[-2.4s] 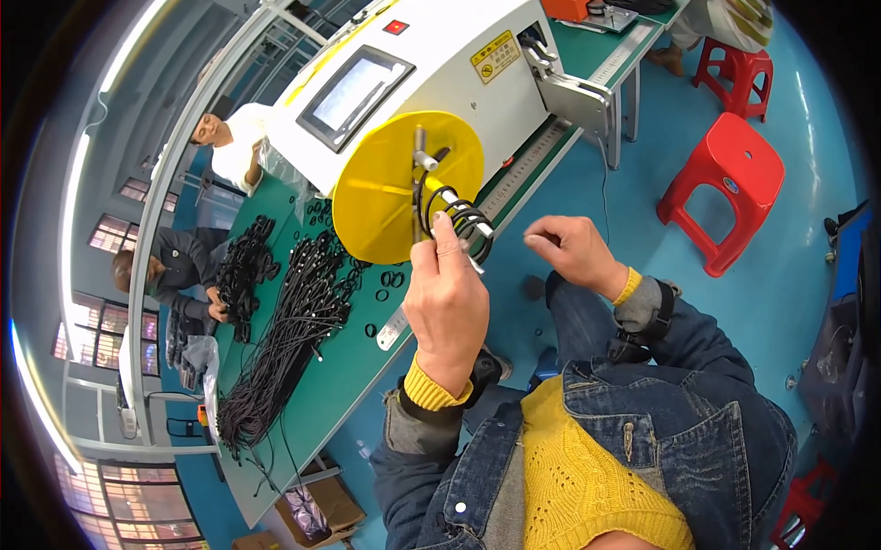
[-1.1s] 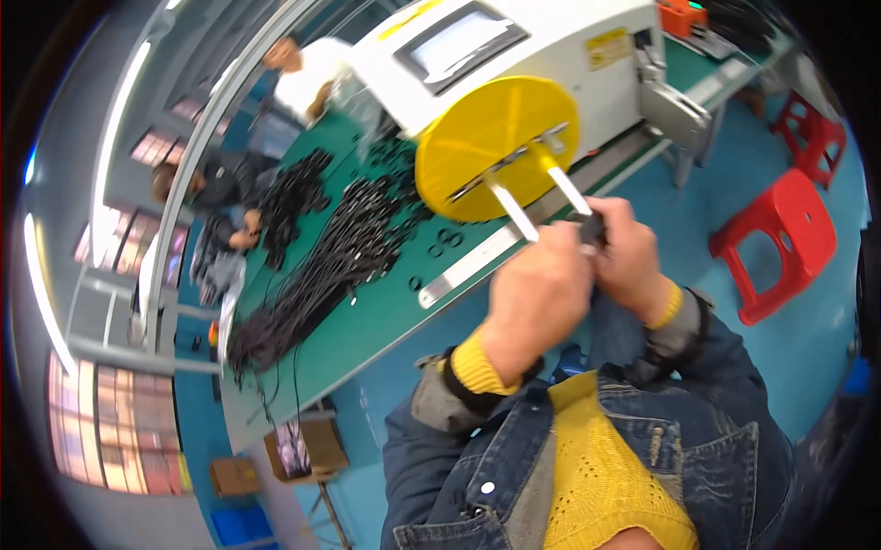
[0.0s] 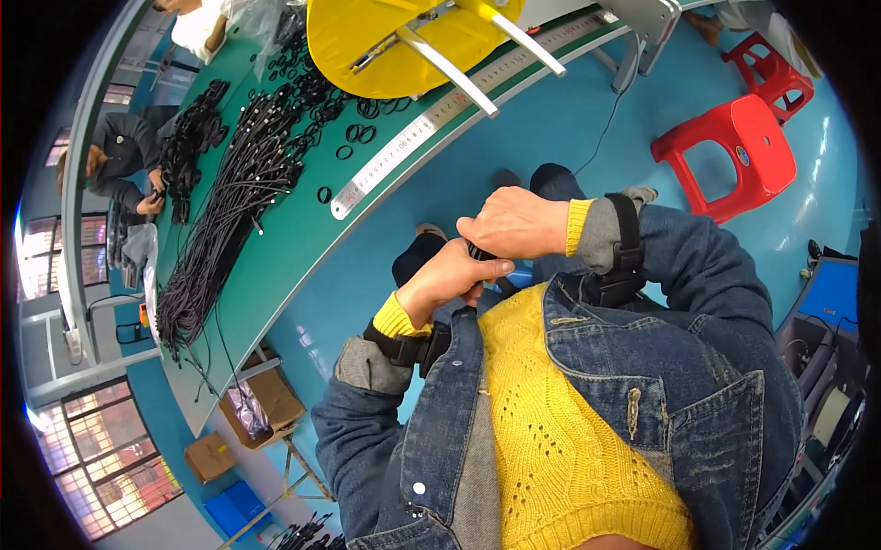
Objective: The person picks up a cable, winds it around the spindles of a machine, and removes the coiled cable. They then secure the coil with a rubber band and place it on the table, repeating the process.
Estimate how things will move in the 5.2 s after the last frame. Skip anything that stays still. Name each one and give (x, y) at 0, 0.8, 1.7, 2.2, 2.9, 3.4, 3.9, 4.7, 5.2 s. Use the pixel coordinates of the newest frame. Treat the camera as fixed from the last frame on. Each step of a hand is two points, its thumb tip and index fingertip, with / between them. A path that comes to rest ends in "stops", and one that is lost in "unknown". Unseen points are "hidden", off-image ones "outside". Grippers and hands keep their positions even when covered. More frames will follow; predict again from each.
black cable: (480, 250) (402, 275) (339, 172) (304, 170) (387, 237) (412, 238) (409, 245) (398, 255) (393, 232)
black rubber band: (324, 194) (324, 194) (324, 194) (395, 145) (420, 219) (418, 256) hidden hidden hidden
left hand: (504, 265)/(495, 275) (431, 275)/(431, 277) (362, 166)/(355, 164) (325, 170)/(319, 169) (418, 243)/(416, 233) (453, 258)/(442, 239) (447, 264)/(436, 232) (354, 234)/(415, 219) (364, 244)/(392, 205)
right hand: (484, 242)/(486, 227) (390, 245)/(370, 236) (370, 156)/(373, 156) (395, 145)/(400, 151) (438, 233)/(422, 234) (425, 257)/(404, 237) (395, 216)/(417, 205) (406, 240)/(399, 230) (440, 228)/(428, 228)

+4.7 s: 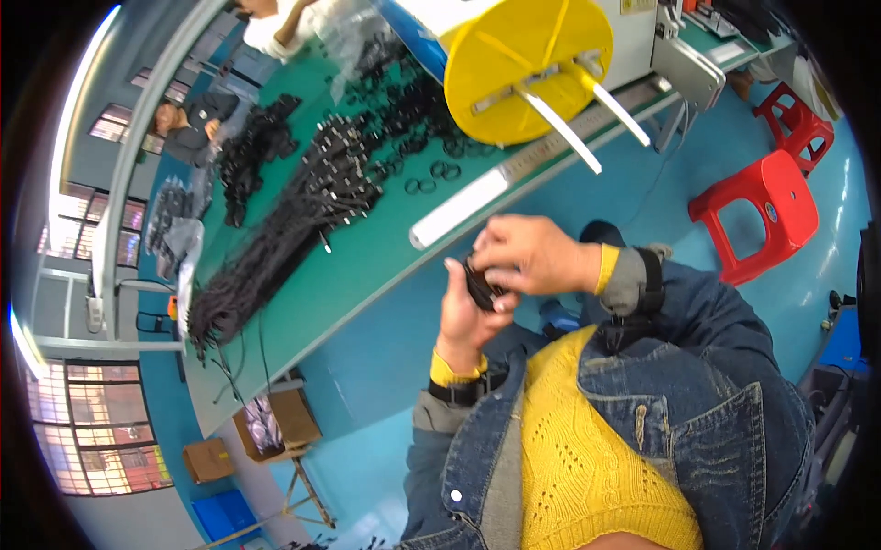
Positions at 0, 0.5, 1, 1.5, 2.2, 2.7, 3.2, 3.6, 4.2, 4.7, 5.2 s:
black cable: (480, 285) (479, 263) (488, 271) (478, 274) hidden hidden hidden hidden hidden hidden (505, 293)
left hand: (439, 261)/(498, 255) (452, 270)/(479, 238) (462, 266)/(497, 247) (491, 287)/(488, 260) (530, 291)/(527, 277) (541, 299)/(531, 277) (528, 287)/(524, 271) (535, 295)/(534, 279) (535, 295)/(530, 280) (529, 288)/(524, 278) (492, 271)/(518, 287)
right hand: (493, 271)/(488, 261) (520, 265)/(511, 264) (516, 264)/(509, 262) (508, 244)/(502, 246) (480, 296)/(501, 270) (480, 301)/(501, 271) (486, 297)/(511, 270) (491, 301)/(511, 280) (490, 299)/(513, 286) (495, 282)/(519, 281) (501, 260)/(516, 272)

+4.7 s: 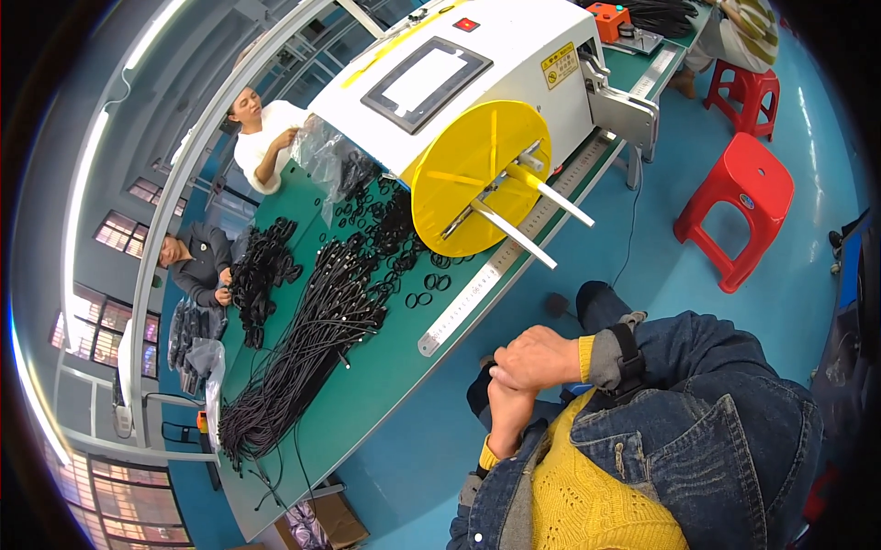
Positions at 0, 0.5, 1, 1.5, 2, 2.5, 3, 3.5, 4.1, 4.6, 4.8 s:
black cable: hidden (507, 380) (518, 378) hidden hidden hidden (508, 366) (286, 336) hidden hidden hidden
black cable: hidden hidden hidden hidden hidden hidden hidden hidden hidden (288, 427) (424, 432)
left hand: (530, 369)/(524, 361) (491, 364)/(518, 372) (497, 359)/(521, 375) (535, 380)/(532, 380) (534, 381)/(531, 377) (539, 373)/(536, 370) (527, 372)/(525, 373) (293, 345)/(303, 344) (296, 320)/(290, 319) (324, 385)/(326, 381) (470, 401)/(471, 395)
right hand: (497, 373)/(518, 365) (496, 354)/(514, 359) (503, 350)/(520, 358) (509, 388)/(520, 369) (775, 488)/outside (776, 400)/(736, 411) (698, 159)/(702, 156) (677, 301)/(680, 303) (684, 303)/(686, 306) (621, 300)/(624, 298) (584, 309)/(573, 288)

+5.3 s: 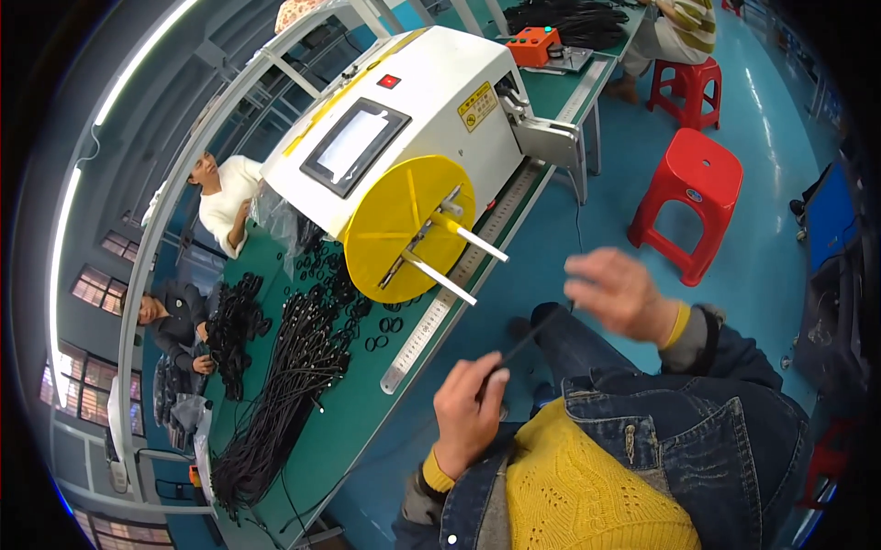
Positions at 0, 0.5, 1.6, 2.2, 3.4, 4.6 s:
black cable: (507, 357) (419, 264) (411, 277) (444, 260) (463, 256) (473, 262)
left hand: (504, 368)/(500, 356) (413, 288)/(406, 279) (409, 290)/(403, 275) (443, 313)/(435, 295) (460, 280)/(422, 249) (471, 276)/(464, 268)
right hand: (589, 296)/(578, 284) (479, 232)/(475, 219) (596, 309)/(593, 294) (595, 317)/(592, 303) (476, 279)/(451, 207) (480, 275)/(485, 246)

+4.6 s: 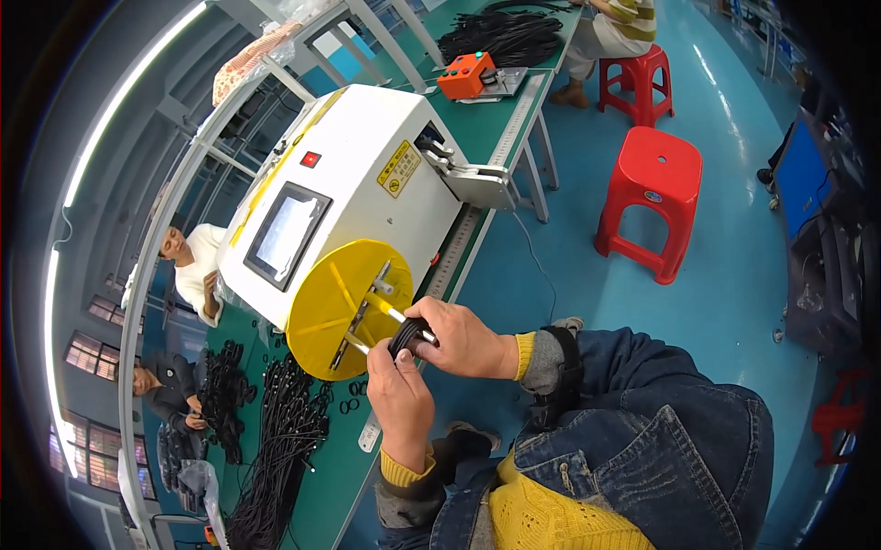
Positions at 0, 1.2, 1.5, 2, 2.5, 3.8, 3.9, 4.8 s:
black cable: (406, 335) (465, 424) (493, 446) (458, 455) (444, 465) (389, 480) (394, 467) (414, 438)
black rubber band: (354, 403) (354, 403) (354, 403) (354, 403) (354, 403) (389, 449) (392, 453) (441, 441)
left hand: (404, 351)/(398, 342) (472, 412)/(486, 418) (509, 446)/(507, 447) (474, 462)/(476, 465) (464, 470)/(467, 469) (401, 465)/(400, 464) (407, 454)/(404, 452) (430, 426)/(430, 432)
right hand: (417, 344)/(415, 317) (473, 423)/(464, 407) (488, 434)/(480, 426) (460, 446)/(450, 446) (453, 455)/(437, 455) (372, 433)/(380, 431) (398, 445)/(406, 446) (449, 432)/(446, 439)

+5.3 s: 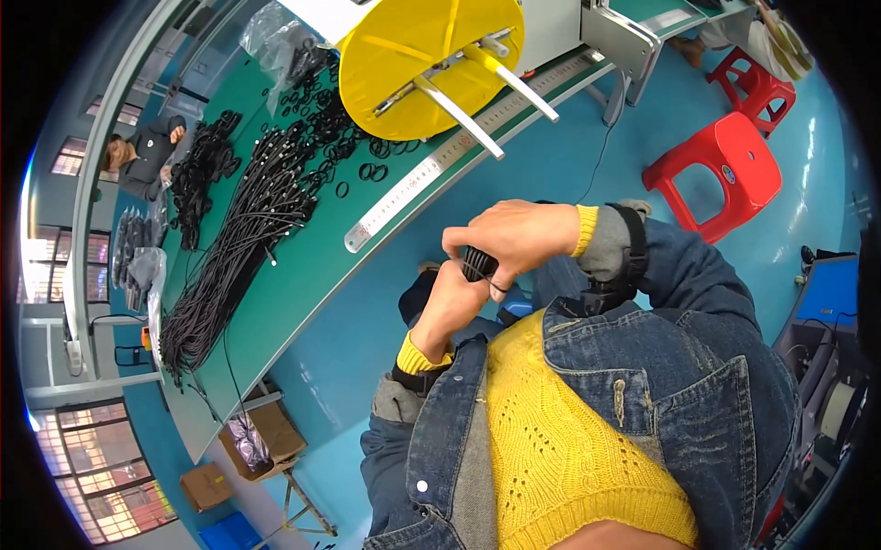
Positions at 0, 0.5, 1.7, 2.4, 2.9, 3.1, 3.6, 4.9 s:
black cable: (476, 263) (450, 267) hidden hidden hidden hidden hidden hidden
black cable: hidden hidden hidden (338, 316) (592, 267) (519, 177) (438, 94) (468, 103)
black rubber band: (498, 287) (454, 264) hidden hidden hidden hidden hidden hidden
left hand: (494, 276)/(490, 274) (460, 270)/(475, 245) (256, 248)/(250, 237) (420, 302)/(423, 290) (573, 265)/(588, 272) (520, 177)/(526, 173) (425, 103)/(424, 96) (444, 146)/(433, 116)
right hand: (494, 283)/(458, 246) (480, 221)/(480, 233) (490, 267)/(495, 265) (492, 231)/(490, 236) (637, 239)/(629, 206) (611, 179)/(612, 131) (489, 79)/(505, 80) (558, 218)/(560, 220)

